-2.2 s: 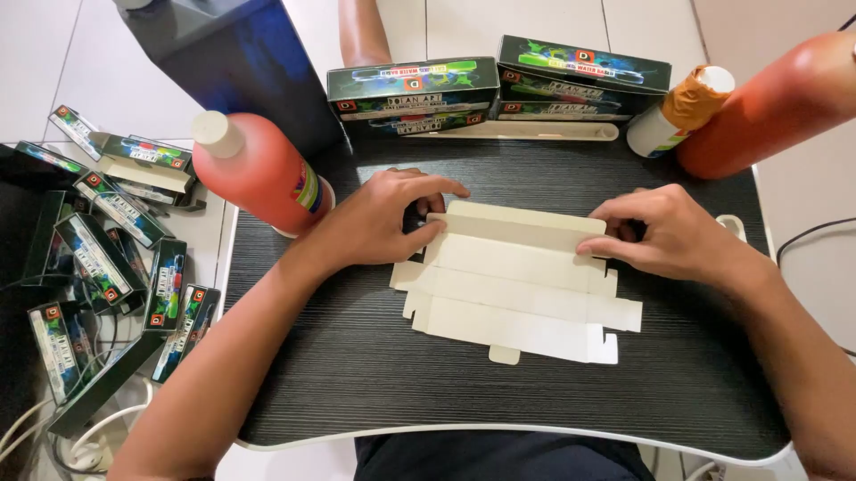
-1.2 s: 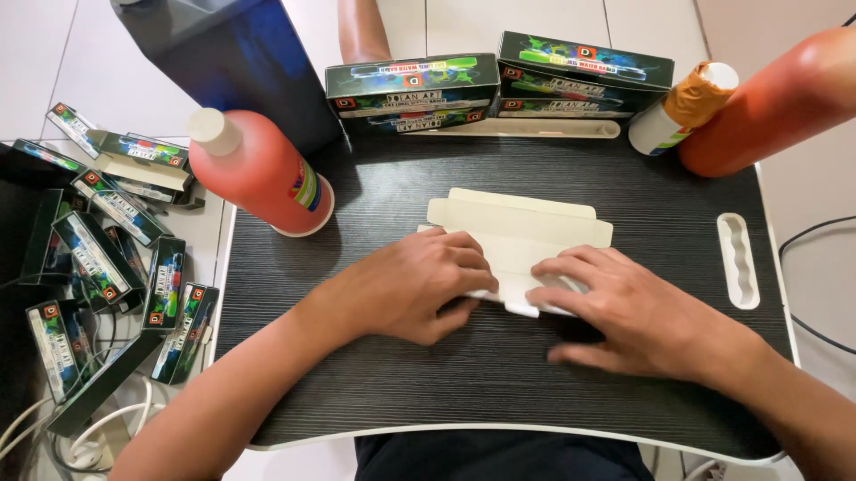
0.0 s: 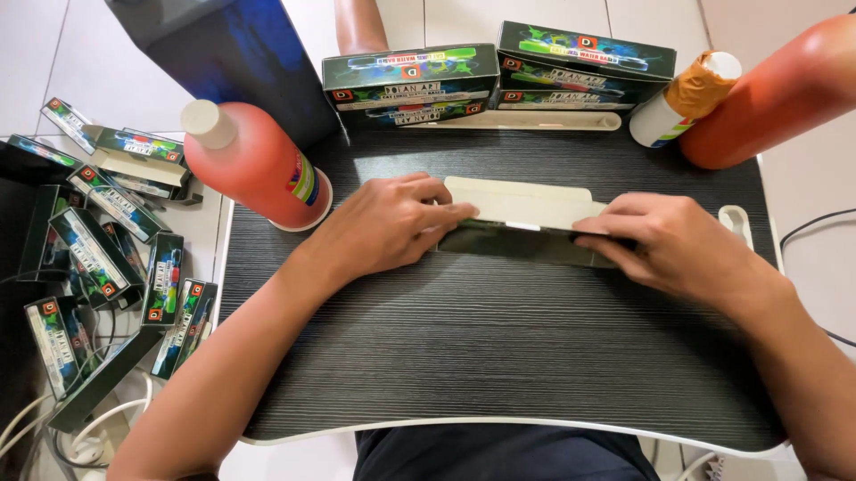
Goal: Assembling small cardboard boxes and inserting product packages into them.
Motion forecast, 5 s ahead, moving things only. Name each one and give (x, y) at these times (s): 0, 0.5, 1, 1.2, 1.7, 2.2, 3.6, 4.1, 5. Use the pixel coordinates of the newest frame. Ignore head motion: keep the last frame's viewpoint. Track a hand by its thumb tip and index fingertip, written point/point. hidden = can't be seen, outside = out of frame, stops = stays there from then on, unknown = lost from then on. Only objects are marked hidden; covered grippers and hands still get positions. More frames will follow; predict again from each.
flat unfolded cardboard box, dark printed outside and cream inside: (519, 224) (519, 218) (519, 213) (519, 213) (521, 214) (519, 214) (522, 208) (521, 211) (533, 214)
left hand: (446, 221)/(472, 208) (449, 218)/(462, 179) (454, 227)/(468, 159) (441, 228)/(454, 155) (440, 229)/(463, 176) (446, 206)/(455, 196) (446, 210)/(476, 193) (444, 201)/(471, 189) (452, 216)/(449, 195)
right hand: (597, 246)/(579, 231) (583, 224)/(616, 189) (595, 225)/(600, 170) (595, 229)/(605, 174) (600, 225)/(598, 170) (593, 219)/(580, 208) (593, 190)/(602, 195) (599, 203)/(590, 195) (609, 218)/(603, 175)

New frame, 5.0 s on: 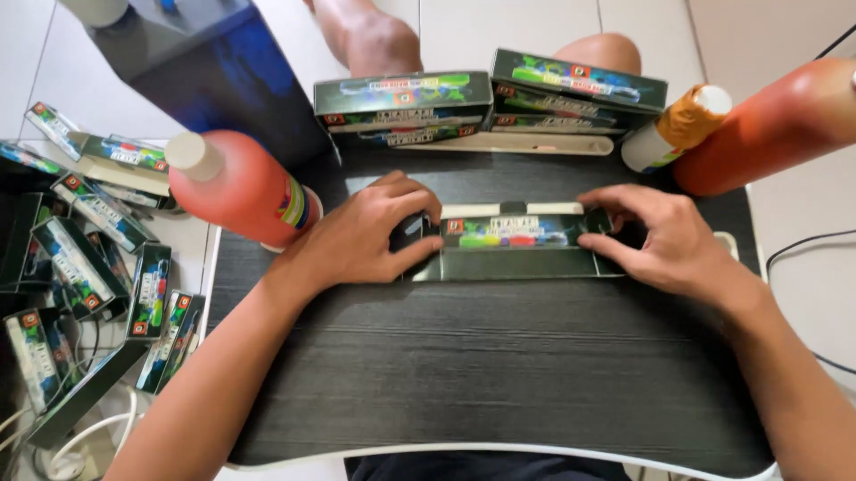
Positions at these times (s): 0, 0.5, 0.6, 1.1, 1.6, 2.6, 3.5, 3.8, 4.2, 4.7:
left hand: (435, 244)/(432, 223) (445, 285)/(459, 216) (441, 278)/(455, 217) (447, 255)/(456, 218) (432, 262)/(466, 253) (466, 273)/(497, 256) (441, 283)/(442, 266) (440, 270)/(440, 260) (448, 238)/(456, 227) (446, 218)/(460, 183)
right hand: (589, 245)/(584, 202) (583, 250)/(576, 207) (583, 250)/(569, 208) (577, 257)/(578, 221) (598, 280)/(582, 261) (552, 290)/(514, 265) (565, 314)/(570, 280) (565, 312)/(567, 269) (588, 269)/(572, 252) (571, 237)/(567, 209)

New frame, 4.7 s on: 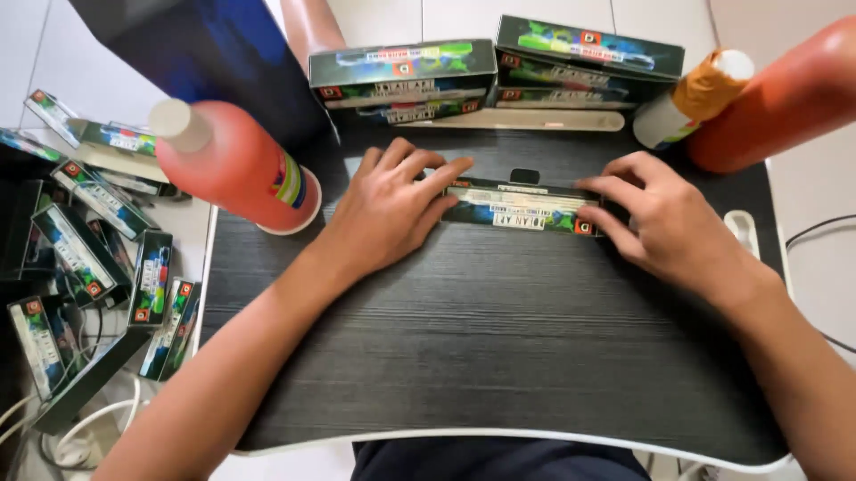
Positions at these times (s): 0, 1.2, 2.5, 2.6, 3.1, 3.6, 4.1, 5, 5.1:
flat unfolded cardboard box, dark printed outside and cream inside: (520, 207) (529, 258) (526, 257) (526, 256) (528, 256) (532, 260) (549, 271) (538, 271) (539, 271)
left hand: (454, 195)/(469, 156) (489, 315)/(512, 264) (504, 326)/(512, 251) (502, 326)/(503, 255) (500, 337)/(506, 243) (497, 287)/(507, 238) (503, 311)/(541, 238) (501, 274)/(533, 205) (500, 268)/(529, 207)
right hand: (586, 213)/(582, 184) (562, 238)/(575, 240) (551, 231)/(569, 236) (544, 242)/(563, 250) (503, 315)/(486, 296) (538, 321)/(531, 301) (560, 330)/(567, 322) (538, 285)/(522, 254) (535, 278)/(526, 256)

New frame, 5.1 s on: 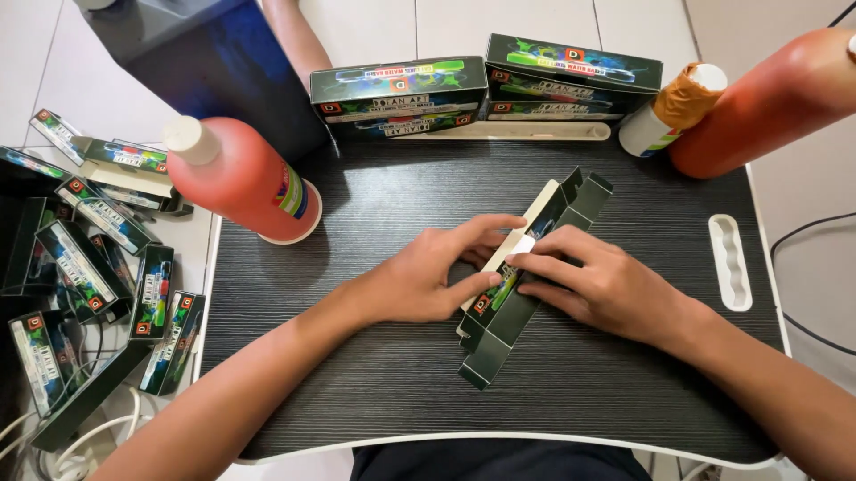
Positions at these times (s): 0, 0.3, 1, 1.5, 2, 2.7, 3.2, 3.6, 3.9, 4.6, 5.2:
flat unfolded cardboard box, dark printed outside and cream inside: (530, 277) (532, 274) (520, 273) (514, 280) (515, 267) (515, 265) (514, 266) (514, 265) (511, 265) (514, 264) (514, 252)
left hand: (493, 274)/(519, 215) (492, 280)/(516, 223) (470, 245)/(490, 192) (468, 240)/(484, 194) (477, 252)/(502, 241) (494, 291)/(481, 280) (486, 241)/(495, 241) (483, 259)/(478, 256) (458, 260)/(432, 269) (464, 282)/(453, 246) (452, 203)/(445, 208)
right hand: (526, 284)/(517, 263) (527, 264)/(522, 258) (556, 312)/(559, 311) (526, 357)/(537, 351) (558, 246)/(558, 234) (544, 278)/(545, 269) (538, 235)/(526, 238) (527, 255)/(531, 258) (544, 250)/(559, 258) (542, 269)/(576, 250) (568, 213)/(566, 202)

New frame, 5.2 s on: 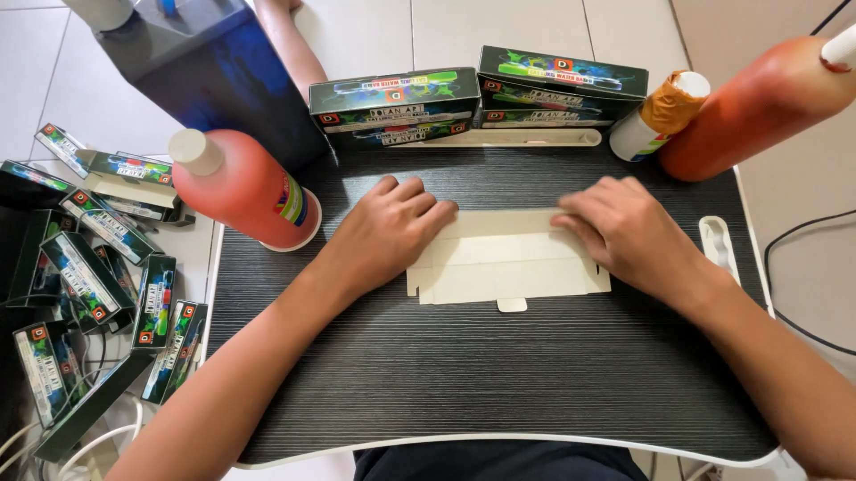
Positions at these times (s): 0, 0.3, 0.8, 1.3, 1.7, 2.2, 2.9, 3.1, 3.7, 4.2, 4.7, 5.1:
flat unfolded cardboard box, dark printed outside and cream inside: (508, 257) (507, 252) (508, 252) (508, 252) (504, 252) (503, 244) (502, 239) (501, 231) (505, 250) (505, 241) stops
left hand: (447, 210)/(441, 215) (446, 212)/(460, 194) (443, 220)/(467, 225) (459, 315)/(447, 228) (448, 309)/(435, 235) (442, 280)/(435, 234) (451, 263)/(441, 239) (445, 239)/(437, 230) (457, 295)/(450, 247) (455, 250)/(462, 230) (455, 242)/(484, 238) (453, 248)/(484, 239)
right hand: (560, 218)/(558, 208) (548, 215)/(548, 188) (545, 228)/(525, 223) (539, 275)/(554, 226) (536, 299)/(548, 237) (536, 267)/(530, 232) (534, 262)/(526, 234) (526, 264)/(515, 229) (545, 285)/(524, 256) (552, 262)/(528, 241) (531, 246)/(510, 238) (543, 252)/(537, 254)

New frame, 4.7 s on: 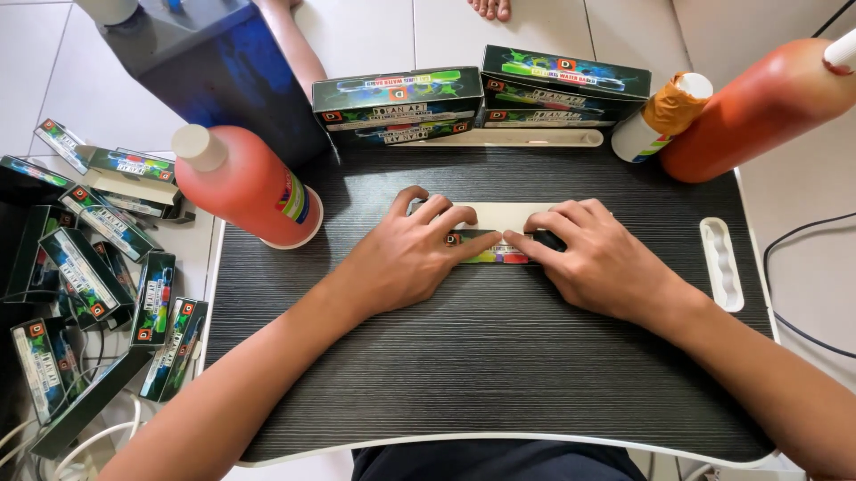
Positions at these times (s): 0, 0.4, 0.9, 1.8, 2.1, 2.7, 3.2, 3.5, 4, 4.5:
flat unfolded cardboard box, dark printed outside and cream inside: (507, 235) (507, 236) (507, 237) (515, 250) (511, 248) (512, 241) (511, 241) (510, 251) stops
left hand: (458, 242)/(486, 238) (456, 248)/(486, 238) (483, 261)/(478, 239) (472, 266)/(480, 241) (469, 257)/(471, 220) (471, 243)/(479, 190) (466, 244)/(486, 205) (455, 237)/(493, 227) (468, 269)/(479, 256) (467, 263)/(471, 252)
right hand: (533, 246)/(512, 239) (545, 252)/(539, 254) (538, 270)/(542, 240) (563, 278)/(552, 248) (561, 261)/(549, 243) (546, 248)/(547, 200) (541, 246)/(536, 203) (547, 241)/(548, 239) (552, 253)/(558, 251) (547, 269)/(554, 249)

